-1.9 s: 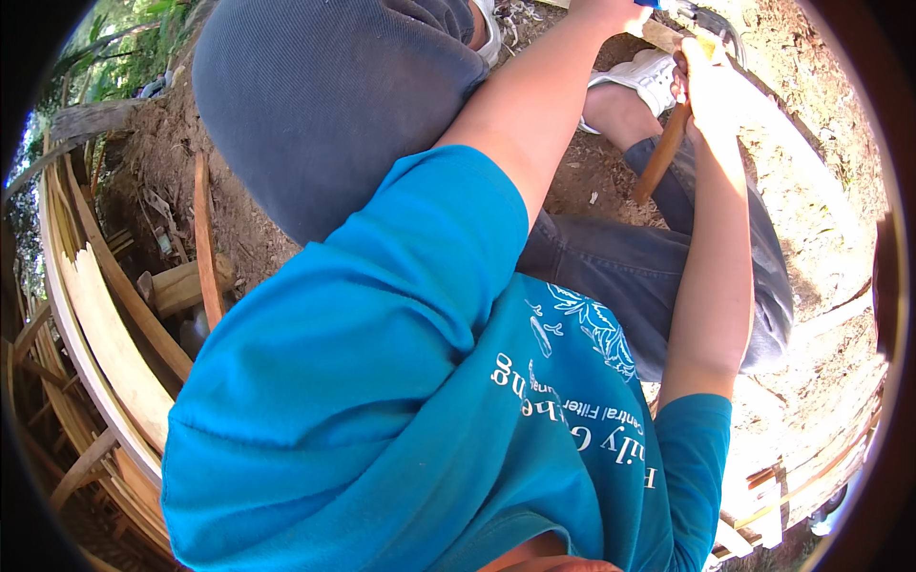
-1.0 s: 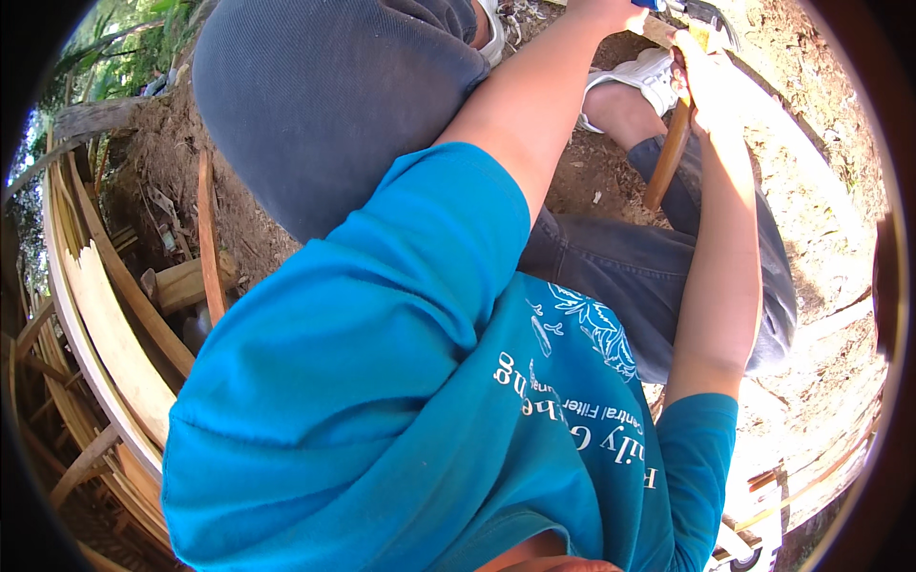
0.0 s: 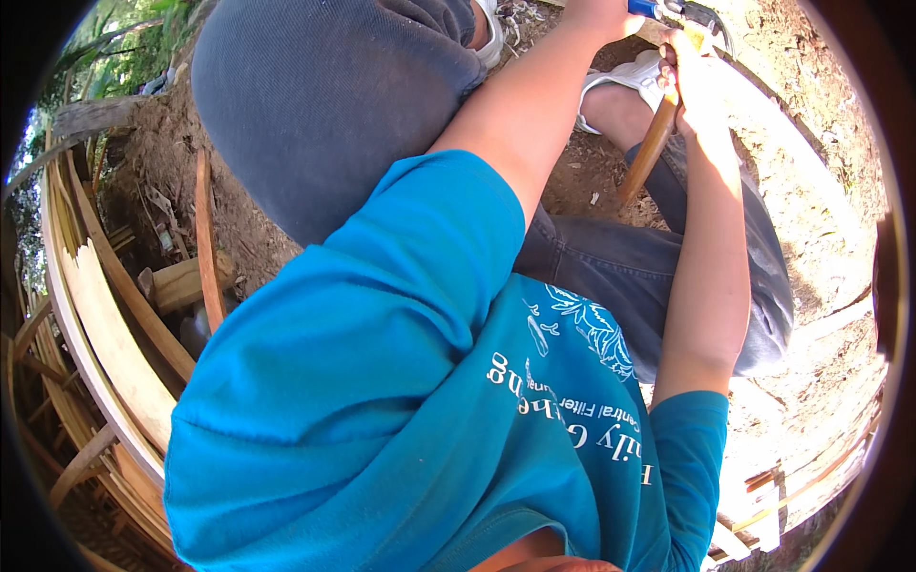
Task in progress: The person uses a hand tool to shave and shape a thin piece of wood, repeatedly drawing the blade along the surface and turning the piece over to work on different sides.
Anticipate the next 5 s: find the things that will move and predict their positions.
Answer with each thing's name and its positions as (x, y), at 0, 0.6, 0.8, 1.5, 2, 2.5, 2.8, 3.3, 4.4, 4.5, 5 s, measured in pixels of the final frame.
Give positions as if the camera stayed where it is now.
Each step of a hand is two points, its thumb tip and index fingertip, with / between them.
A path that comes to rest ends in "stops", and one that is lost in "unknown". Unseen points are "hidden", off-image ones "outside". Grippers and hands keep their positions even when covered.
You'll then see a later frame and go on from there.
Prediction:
claw hammer with wooden handle: (670, 100) (714, 112) (692, 105) (696, 108) (688, 105) (689, 99) (680, 114) (682, 115) (678, 113) (683, 104) (676, 114)
chisel with blue handle: (637, 6) (656, 9) (652, 8) (651, 8) (649, 1) (650, 2) (649, 3) (645, 0) stops
left hand: (645, 7)/(640, 5) (661, 14)/(657, 4) (650, 9)/outside (657, 9)/(652, 5) (656, 3)/outside (656, 5)/(660, 0) (661, 5)/(659, 5) outside/(647, 0) stops
right hand: (671, 35)/(670, 41) (721, 48)/(715, 51) (690, 41)/(690, 48) (702, 44)/(698, 45) (688, 44)/(683, 47) (692, 41)/(682, 42) (687, 46)/(685, 52) (682, 44)/(681, 51) (681, 46)/(680, 54) (691, 44)/(689, 52) (682, 47)/(679, 52)

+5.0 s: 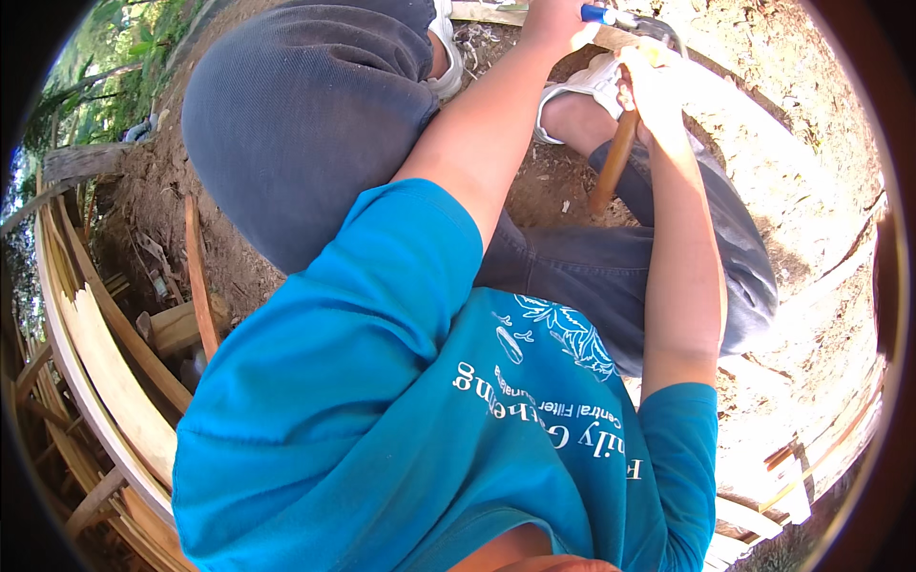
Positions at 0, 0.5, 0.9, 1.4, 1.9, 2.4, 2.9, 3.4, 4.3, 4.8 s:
claw hammer with wooden handle: (630, 113) (625, 114) (628, 116) (630, 109) (630, 105) (652, 103) (627, 110) (628, 103) (667, 103) (634, 111)
left hand: (582, 12)/(590, 10) (584, 10)/(587, 7) (580, 11)/(582, 9) (584, 12)/(583, 8) (586, 11)/(583, 8) (588, 9)/(590, 8) (585, 13)/(584, 9) (582, 13)/(581, 10) (616, 14)/(611, 11) (600, 17)/(592, 15)
right hand: (627, 46)/(625, 51) (619, 45)/(619, 55) (625, 44)/(622, 51) (625, 43)/(629, 52) (631, 40)/(626, 46) (659, 41)/(651, 45) (616, 43)/(618, 51) (622, 44)/(622, 50) (680, 42)/(678, 48) (624, 44)/(623, 54)

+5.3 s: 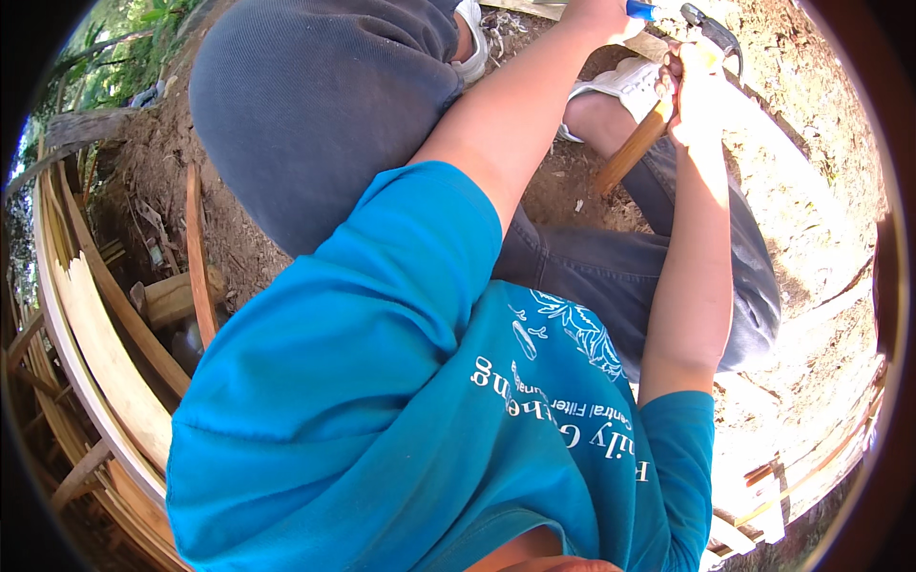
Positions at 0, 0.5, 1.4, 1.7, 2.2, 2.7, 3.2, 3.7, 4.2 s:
left hand: (631, 9)/(629, 9) outside/(655, 5) (645, 1)/(644, 9) outside/(624, 4) (639, 5)/(635, 3) (643, 3)/(644, 1) (625, 13)/(625, 6) outside outside
right hand: (680, 43)/(672, 46) (692, 46)/(688, 54) (675, 47)/(671, 52) (679, 49)/(674, 55) (690, 47)/(682, 48) (687, 44)/(675, 46) (657, 44)/(655, 52) (688, 42)/(682, 44) (681, 45)/(676, 50)

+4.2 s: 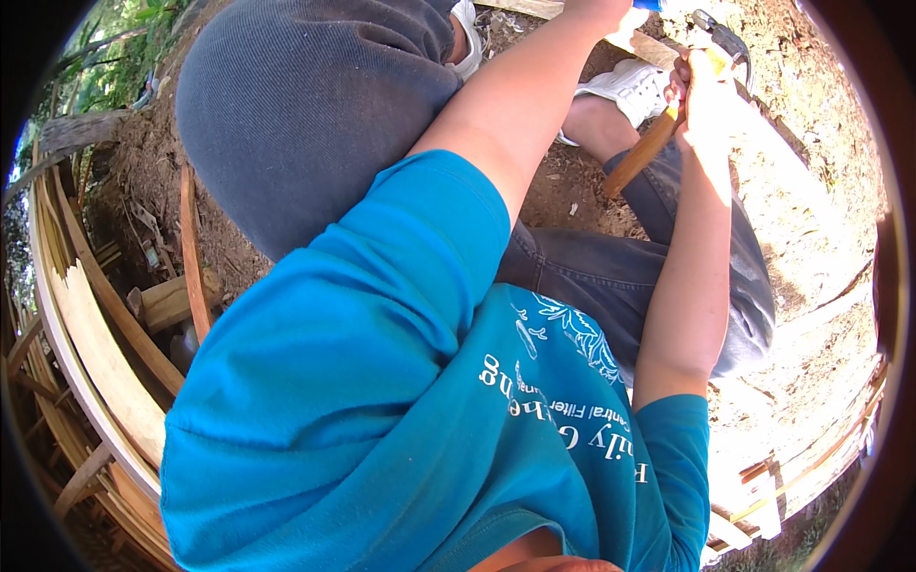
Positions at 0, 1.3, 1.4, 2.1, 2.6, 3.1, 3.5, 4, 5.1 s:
claw hammer with wooden handle: (676, 109) (674, 104) (699, 118) (741, 145) (733, 139) (735, 146) (729, 147) (729, 144) (698, 139)
chisel with blue handle: (641, 3) (702, 34) (700, 45) (715, 67) (710, 57) (705, 67) (700, 70) (698, 66) (662, 56)
left hand: outside (683, 20)/(682, 29) (708, 44)/(700, 43) (92, 60)/(99, 42) (129, 89)/(139, 73) (141, 94)/(156, 72) (103, 83)/(134, 26) (727, 35)/outside (663, 70)/(663, 49)
right hand: (686, 47)/(680, 52) (690, 33)/(694, 48) (709, 38)/(710, 51) (766, 91)/(764, 93) (762, 80)/(762, 80) (757, 88)/(757, 90) (746, 87)/(750, 94) (748, 85)/(751, 89) (703, 66)/(702, 68)

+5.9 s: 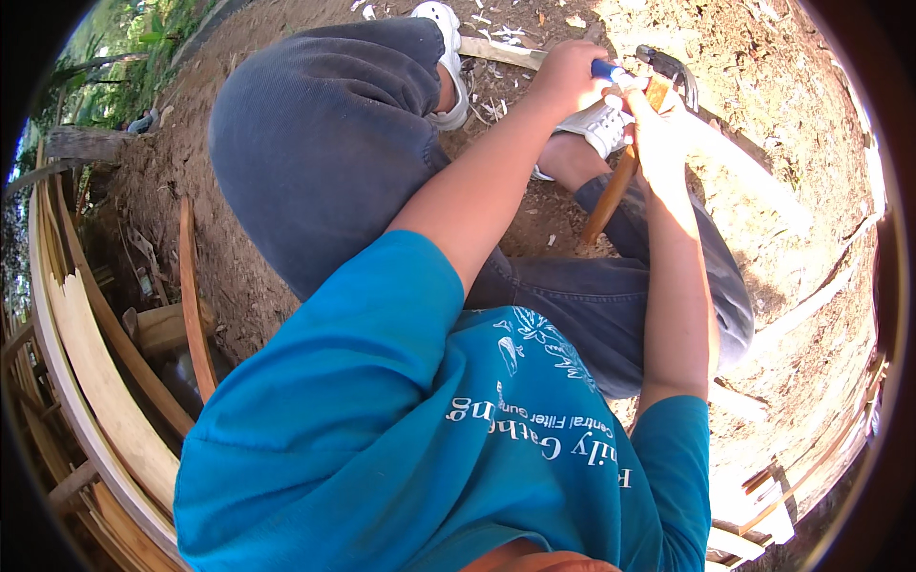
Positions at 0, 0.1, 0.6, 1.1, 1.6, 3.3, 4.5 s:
claw hammer with wooden handle: (635, 147) (638, 146) (650, 144) (657, 151) (649, 160) (671, 153) (647, 151)
left hand: (605, 83)/(605, 66) (608, 82)/(608, 66) (616, 69)/(607, 64) (624, 65)/(613, 59) (624, 66)/(613, 57) (617, 57)/(608, 50) (613, 56)/(611, 56)
right hand: (624, 82)/(626, 81) (628, 82)/(630, 80) (653, 73)/(648, 82) (665, 82)/(655, 88) (657, 81)/(650, 89) (684, 83)/(674, 88) (654, 84)/(654, 100)

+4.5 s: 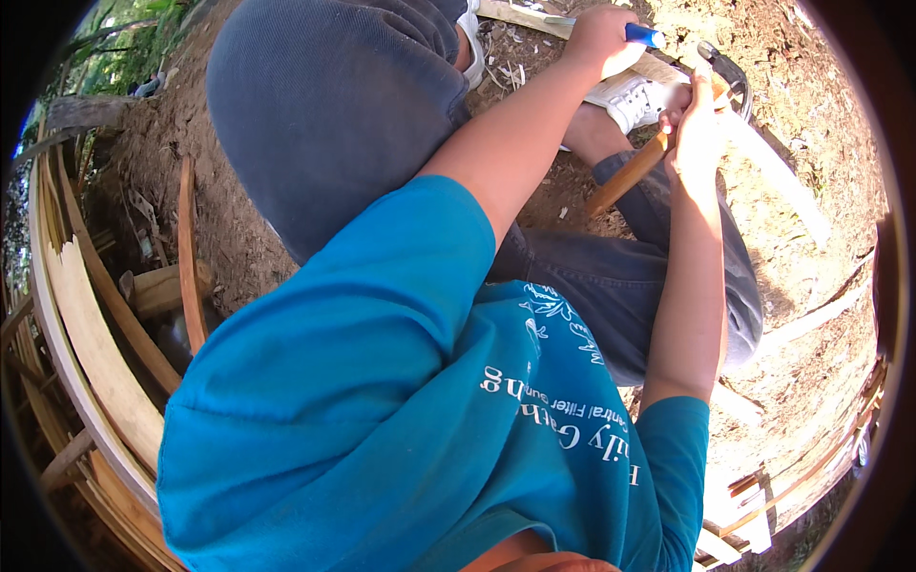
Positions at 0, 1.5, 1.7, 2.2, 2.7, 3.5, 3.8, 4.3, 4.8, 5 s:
claw hammer with wooden handle: (670, 134) (656, 146) (660, 145) (665, 138) (654, 134) (688, 146) (687, 141) (656, 139) (656, 135) (667, 135)
chisel with blue handle: (628, 31) (623, 32) (627, 31) (626, 35) (599, 26) (629, 36) (628, 34) (621, 40) stops
left hand: (640, 34)/(638, 34) (637, 33)/(634, 34) (641, 35)/(635, 36) (640, 38)/(633, 37) (614, 27)/(611, 29) (646, 43)/(638, 39) (646, 42)/(635, 37) (635, 43)/(629, 39) stops
right hand: (682, 66)/(681, 83) (665, 67)/(663, 81) (679, 69)/(676, 84) (674, 67)/(674, 80) (665, 63)/(665, 78) (707, 70)/(705, 85) (711, 71)/(705, 89) (666, 69)/(665, 80) (668, 69)/(669, 84) (679, 75)/(676, 90)

